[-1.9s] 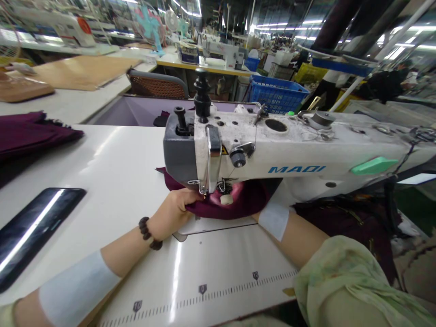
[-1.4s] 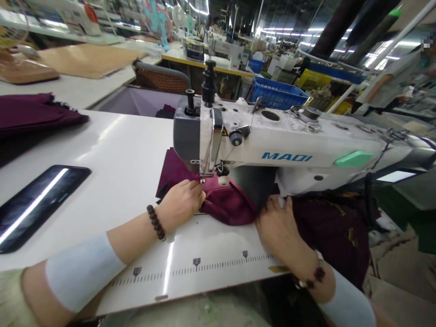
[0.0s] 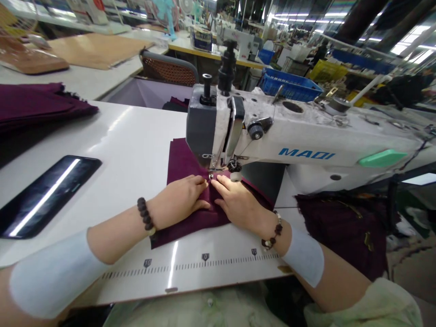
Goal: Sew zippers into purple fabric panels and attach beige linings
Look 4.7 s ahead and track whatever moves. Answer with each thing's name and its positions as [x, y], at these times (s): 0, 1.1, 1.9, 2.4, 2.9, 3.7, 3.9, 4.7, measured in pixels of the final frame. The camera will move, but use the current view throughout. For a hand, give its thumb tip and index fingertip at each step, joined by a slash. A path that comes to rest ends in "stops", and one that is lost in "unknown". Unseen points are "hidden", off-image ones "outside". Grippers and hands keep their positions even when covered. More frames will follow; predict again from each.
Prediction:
left hand: [211, 203]/[207, 189] [215, 207]/[210, 182] [215, 207]/[210, 182] [214, 205]/[211, 183] [212, 206]/[209, 183] [211, 206]/[208, 182] [212, 205]/[209, 182] [211, 214]/[209, 184]
right hand: [217, 198]/[211, 181] [354, 106]/[322, 89] [273, 169]/[252, 177] [219, 196]/[215, 180] [219, 192]/[214, 181] stops

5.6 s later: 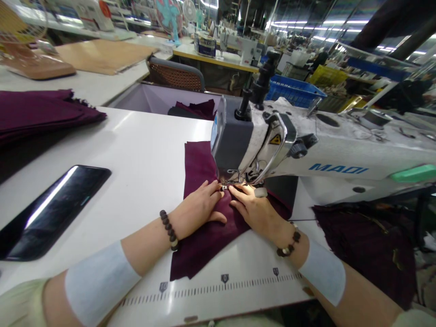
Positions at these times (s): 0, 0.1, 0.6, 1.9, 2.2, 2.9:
purple fabric panel with zipper and black lining: [226, 202] [226, 202] [227, 200] [215, 185] [239, 232] [234, 234]
left hand: [227, 221]/[224, 194] [227, 221]/[224, 194] [226, 217]/[223, 194] [219, 220]/[213, 210] [201, 206]/[197, 188] [223, 218]/[226, 204]

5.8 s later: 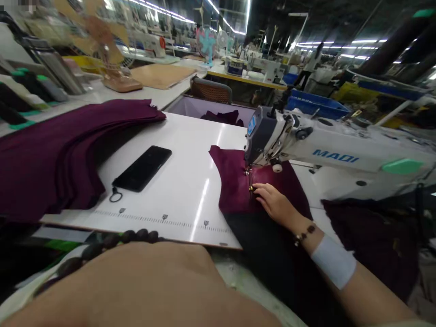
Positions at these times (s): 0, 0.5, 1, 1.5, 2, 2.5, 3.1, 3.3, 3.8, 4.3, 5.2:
purple fabric panel with zipper and black lining: [253, 200] [254, 201] [258, 205] [259, 228] [278, 220] [276, 215] [269, 224] [260, 226] [254, 230] [253, 221] [252, 213]
right hand: [258, 197]/[252, 194] [255, 193]/[249, 188] [262, 201]/[254, 199] [277, 281]/[269, 219] [278, 252]/[265, 227] unknown

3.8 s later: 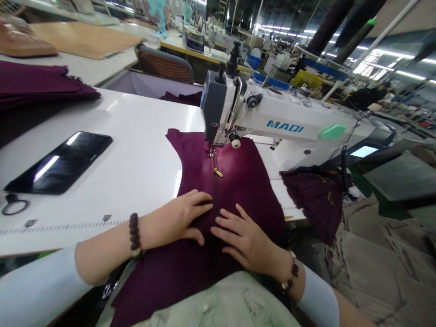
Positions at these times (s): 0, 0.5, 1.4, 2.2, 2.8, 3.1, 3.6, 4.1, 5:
purple fabric panel with zipper and black lining: [218, 211] [217, 202] [217, 195] [213, 184] [215, 183] [215, 181] [215, 177] [215, 168] [215, 163]
left hand: [203, 240]/[213, 207] [207, 222]/[216, 204] [212, 226]/[214, 200] [209, 204]/[213, 182] [208, 206]/[213, 186] [209, 212]/[216, 193] [209, 203]/[214, 185] [210, 189]/[214, 173] [210, 184]/[214, 172]
right hand: [223, 247]/[211, 232] [221, 189]/[216, 172] [217, 184]/[214, 171] [212, 166]/[212, 157] [220, 193]/[214, 176] [220, 191]/[214, 175] [221, 183]/[214, 171] [220, 173]/[214, 163] [218, 168]/[215, 158]

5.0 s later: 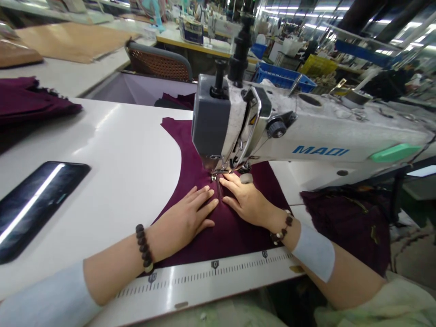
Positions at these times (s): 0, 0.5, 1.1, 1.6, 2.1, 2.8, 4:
purple fabric panel with zipper and black lining: [219, 189] [219, 186] [217, 175] [216, 175] [218, 174] [233, 203] [231, 196]
left hand: [214, 221]/[219, 202] [214, 217]/[220, 199] [213, 200]/[218, 187] [212, 195]/[217, 185] [209, 193]/[217, 185] [219, 210]/[212, 185] [220, 210]/[212, 181]
right hand: [225, 197]/[219, 181] [225, 193]/[219, 179] [223, 181]/[220, 179] [223, 177]/[225, 182] unknown

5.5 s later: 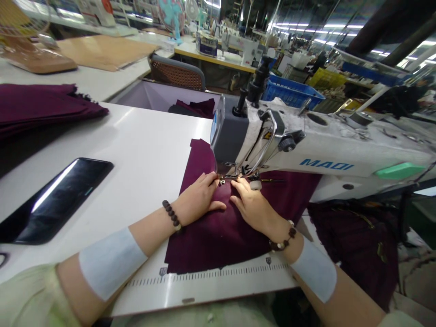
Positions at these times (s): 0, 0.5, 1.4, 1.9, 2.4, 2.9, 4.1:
purple fabric panel with zipper and black lining: [237, 198] [237, 216] [241, 218] [240, 217] [240, 217] [240, 217] [245, 202]
left hand: [225, 210]/[219, 183] [217, 239]/[212, 206] [215, 237]/[215, 212] [215, 236]/[216, 206] [215, 236]/[216, 210] [216, 236]/[217, 207] [226, 217]/[222, 191]
right hand: [233, 199]/[230, 185] [240, 229]/[234, 207] unknown

